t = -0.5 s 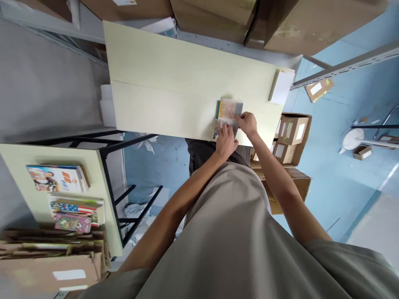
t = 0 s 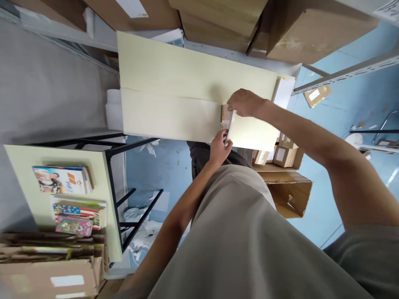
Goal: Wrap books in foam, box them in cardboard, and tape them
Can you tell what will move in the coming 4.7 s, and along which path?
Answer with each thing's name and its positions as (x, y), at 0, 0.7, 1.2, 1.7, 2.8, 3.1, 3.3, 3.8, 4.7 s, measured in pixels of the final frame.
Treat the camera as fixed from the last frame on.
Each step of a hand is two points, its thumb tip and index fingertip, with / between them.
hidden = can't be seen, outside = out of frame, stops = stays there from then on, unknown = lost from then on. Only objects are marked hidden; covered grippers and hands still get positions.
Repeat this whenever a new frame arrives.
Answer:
small book stack with white foam wrap: (228, 121) (210, 123) (211, 121) (213, 111) stops
yellow and black utility knife: hidden hidden outside outside outside (300, 52) (247, 123) (208, 112) (199, 107)
left hand: (228, 140)/(229, 132) (203, 136)/(199, 134) (198, 126)/(198, 118) (204, 115)/(203, 110) (265, 11)/outside (201, 102)/(202, 97) (197, 114)/(199, 109) (189, 108)/(196, 98) (192, 107)/(199, 95)
right hand: (226, 109)/(228, 110) (205, 110)/(206, 103) (220, 118)/(225, 115) (217, 111)/(218, 112) outside (287, 73)/(294, 59) (242, 127)/(244, 121) (203, 116)/(208, 111) (201, 115)/(204, 102)

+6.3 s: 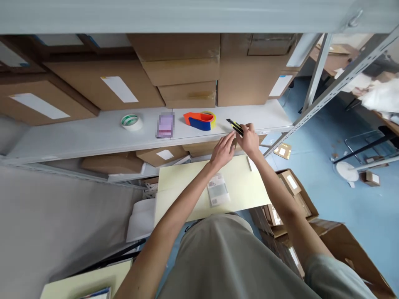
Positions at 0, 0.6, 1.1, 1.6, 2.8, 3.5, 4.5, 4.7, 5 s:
small book stack with white foam wrap: (218, 190) (218, 190) (218, 187) (216, 187) (148, 134) (138, 167) (173, 192) (175, 190) (172, 182)
yellow and black utility knife: (236, 127) (230, 118) (236, 120) stops
left hand: (233, 146)/(237, 133) (212, 181)/(214, 175) (217, 200)/(213, 193) (219, 191)/(214, 188) (158, 166)/(154, 152) (101, 180)/(102, 162) (167, 197)/(169, 196) (171, 195)/(171, 194) (170, 188)/(168, 186)
right hand: (238, 132)/(240, 126) (235, 123)/(234, 117) (225, 187)/(226, 186) (212, 187)/(216, 186) (134, 182)/(143, 147) (147, 157)/(155, 162) (178, 196)/(183, 192) (178, 193)/(184, 191) (176, 185)/(181, 182)

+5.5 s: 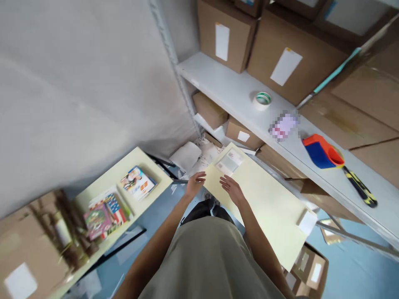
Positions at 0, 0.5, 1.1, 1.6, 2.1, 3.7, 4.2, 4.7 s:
small cardboard box with white labels: (26, 262) (26, 262) (26, 262) (2, 284) (69, 224) (263, 198) (267, 202) (272, 207)
left hand: (205, 182)/(205, 173) (147, 225)/(147, 216) outside outside outside/(15, 295) (243, 191)/(242, 188) (248, 185)/(247, 183) (254, 195)/(250, 185)
right hand: (225, 179)/(223, 176) (170, 211)/(169, 207) (67, 272)/(72, 267) (40, 273)/(51, 265) (76, 207)/(92, 187) (272, 221)/(276, 212) (287, 225)/(282, 215) (290, 221)/(285, 214)

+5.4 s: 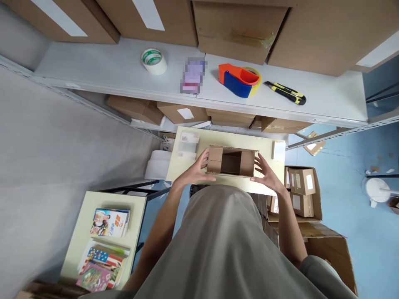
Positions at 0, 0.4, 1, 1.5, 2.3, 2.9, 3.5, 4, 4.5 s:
orange and blue tape dispenser: (239, 81) (239, 81) (239, 81) (239, 81) (233, 79) (225, 140) (218, 157) (221, 166) (222, 168)
small cardboard box with white labels: (231, 161) (230, 165) (227, 163) (224, 166) (213, 187) stops
left hand: (214, 176)/(209, 148) (215, 164)/(214, 159) (215, 157)/(215, 153) (212, 158)/(212, 155) (223, 110)/(232, 105) (217, 156)/(215, 153) (216, 172)/(214, 169) (208, 173)/(205, 159) (207, 181)/(209, 172)
right hand: (251, 176)/(257, 151) (250, 167)/(250, 164) (248, 157)/(248, 156) (244, 162)/(244, 160) (235, 90)/(240, 76) (222, 151)/(225, 145) (216, 167)/(219, 163) (221, 179)/(224, 168) (224, 183)/(227, 167)

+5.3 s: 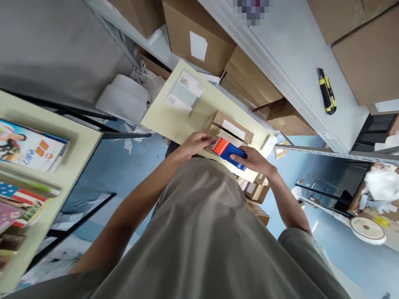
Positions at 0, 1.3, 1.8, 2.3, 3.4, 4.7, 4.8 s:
orange and blue tape dispenser: (229, 153) (253, 143) (253, 149) (271, 159) (251, 151) (290, 70) (296, 58)
right hand: (229, 155)/(236, 159) (246, 137)/(261, 147) (245, 143)/(260, 153) (272, 157)/(279, 166) (249, 151)/(248, 151) unknown

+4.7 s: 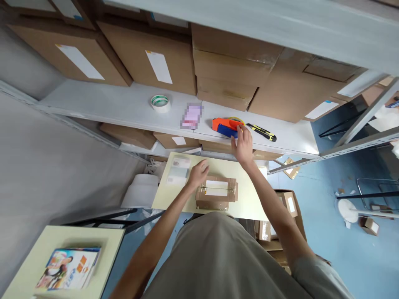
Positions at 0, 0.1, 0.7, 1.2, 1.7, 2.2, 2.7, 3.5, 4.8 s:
small cardboard box with white labels: (216, 192) (216, 192) (216, 191) (221, 172) (217, 182) (220, 171) (222, 174) (220, 176) (217, 177)
left hand: (210, 166)/(210, 163) (204, 176)/(201, 175) (204, 186)/(204, 186) (201, 191)/(201, 184) (200, 177)/(200, 175) (198, 177)/(198, 178) (218, 179)/(219, 174) (220, 187)/(222, 182) (186, 175)/(184, 166)

